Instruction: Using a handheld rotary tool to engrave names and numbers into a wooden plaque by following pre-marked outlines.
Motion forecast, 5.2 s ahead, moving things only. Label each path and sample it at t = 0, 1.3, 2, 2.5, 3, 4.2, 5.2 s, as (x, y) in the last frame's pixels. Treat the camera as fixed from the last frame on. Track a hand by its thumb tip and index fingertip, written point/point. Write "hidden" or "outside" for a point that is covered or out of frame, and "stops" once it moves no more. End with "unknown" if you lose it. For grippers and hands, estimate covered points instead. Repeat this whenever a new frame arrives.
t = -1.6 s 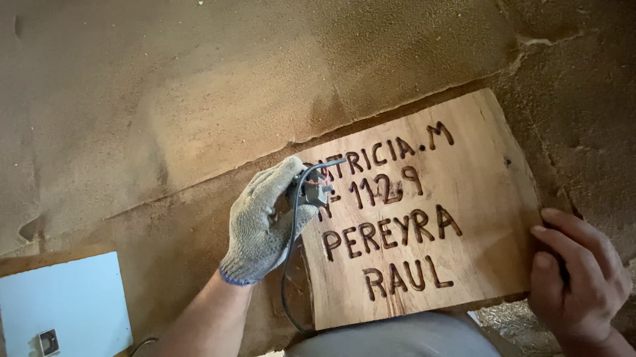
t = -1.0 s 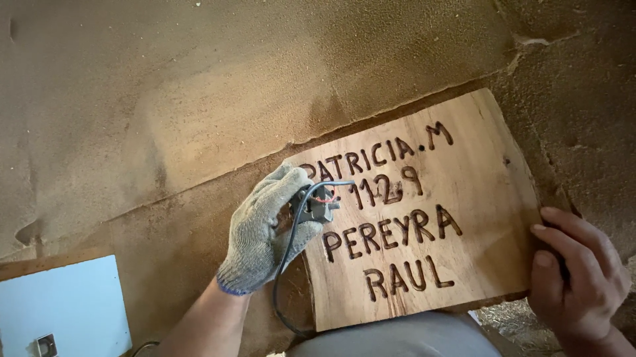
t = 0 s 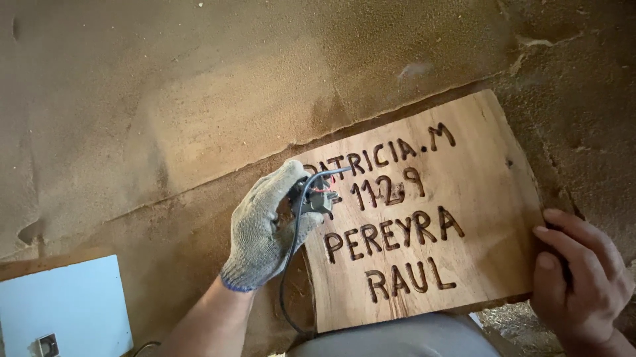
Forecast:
dark corded handheld engraving tool: (314, 198) (312, 209) (309, 205) (295, 202) (294, 210) (317, 205) (319, 211)
left hand: (317, 214)/(293, 167) (321, 227)/(300, 178) (313, 221)/(287, 173) (303, 220)/(278, 174) (305, 235)/(284, 184) (327, 225)/(310, 183) (326, 228)/(309, 188)

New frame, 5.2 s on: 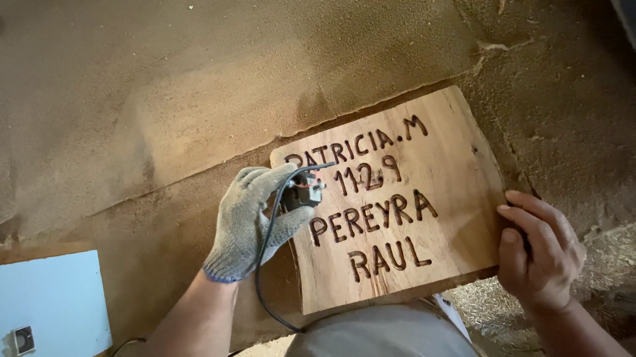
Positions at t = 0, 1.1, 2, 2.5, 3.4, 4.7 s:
dark corded handheld engraving tool: (303, 191) (307, 186) (332, 186) (330, 178) (335, 186) (328, 173)
left hand: (310, 208)/(293, 169) (317, 207)/(299, 163) (338, 200)/(338, 169) (338, 193)/(340, 177) (337, 200)/(340, 173) (337, 186)/(336, 161)

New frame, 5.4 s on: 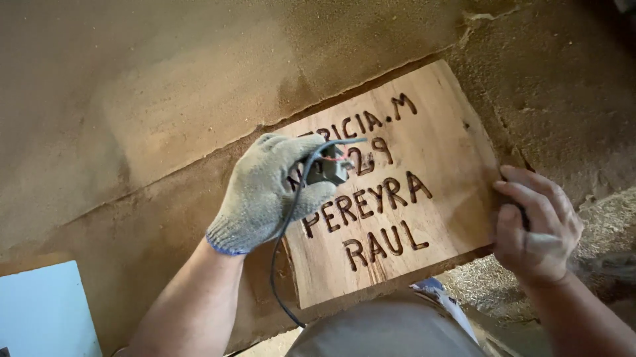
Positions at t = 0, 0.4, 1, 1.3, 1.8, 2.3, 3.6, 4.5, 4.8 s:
dark corded handheld engraving tool: (325, 168) (337, 157) (339, 159) (340, 161) (338, 164) (332, 156) (326, 148) (335, 168) (336, 163)
left hand: (335, 187)/(331, 148) (344, 168)/(339, 154) (349, 169)/(361, 149) (349, 173)/(364, 151) (347, 179)/(351, 166) (345, 166)/(347, 149) (334, 162)/(342, 138) (349, 186)/(362, 153) (347, 180)/(362, 151)

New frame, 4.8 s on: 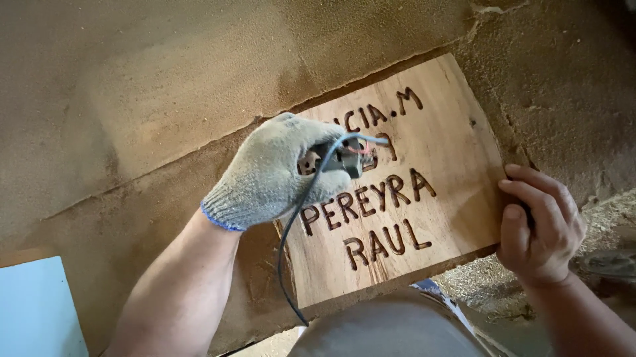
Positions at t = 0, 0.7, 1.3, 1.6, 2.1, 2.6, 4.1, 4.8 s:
dark corded handheld engraving tool: (341, 161) (343, 146) (345, 141) (347, 146) (351, 157) (351, 167) (356, 172) (361, 171)
left hand: (352, 178)/(368, 148) (353, 160)/(353, 130) (363, 164)/(357, 131) (357, 169)/(349, 118) (358, 178)/(361, 140) (361, 182)/(369, 155) (358, 192)/(371, 154) (370, 189)/(371, 155)

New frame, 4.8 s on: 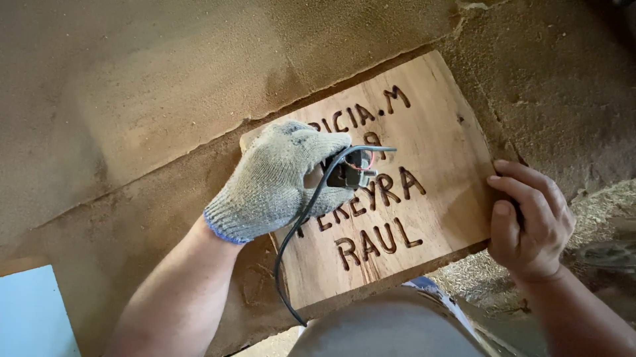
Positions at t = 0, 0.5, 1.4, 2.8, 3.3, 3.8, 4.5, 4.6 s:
dark corded handheld engraving tool: (348, 170) (324, 131) (333, 141) (341, 156) (343, 165) (351, 167) (385, 142) (385, 144)
left hand: (357, 187)/(357, 153) (329, 158)/(319, 101) (341, 164)/(332, 115) (348, 178)/(351, 139) (351, 181)/(353, 148) (366, 187)/(371, 167) (394, 160)/(393, 140) (394, 160)/(400, 134)

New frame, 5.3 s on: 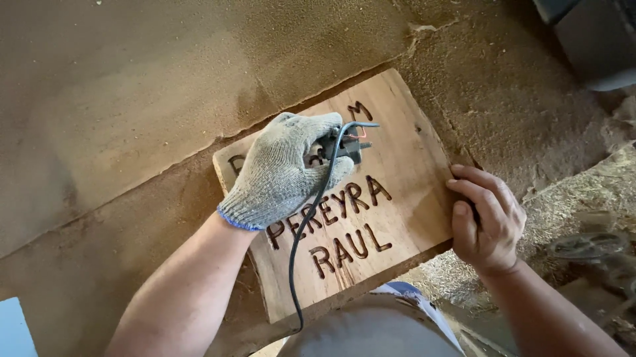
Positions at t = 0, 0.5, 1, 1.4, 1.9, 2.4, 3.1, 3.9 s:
left hand: (354, 162)/(330, 157) (352, 173)/(347, 152) (355, 154)/(342, 138) (350, 147)/(322, 146) (347, 148)/(346, 144) (339, 155)/(329, 133) (344, 165)/(339, 125) (340, 158)/(315, 156)

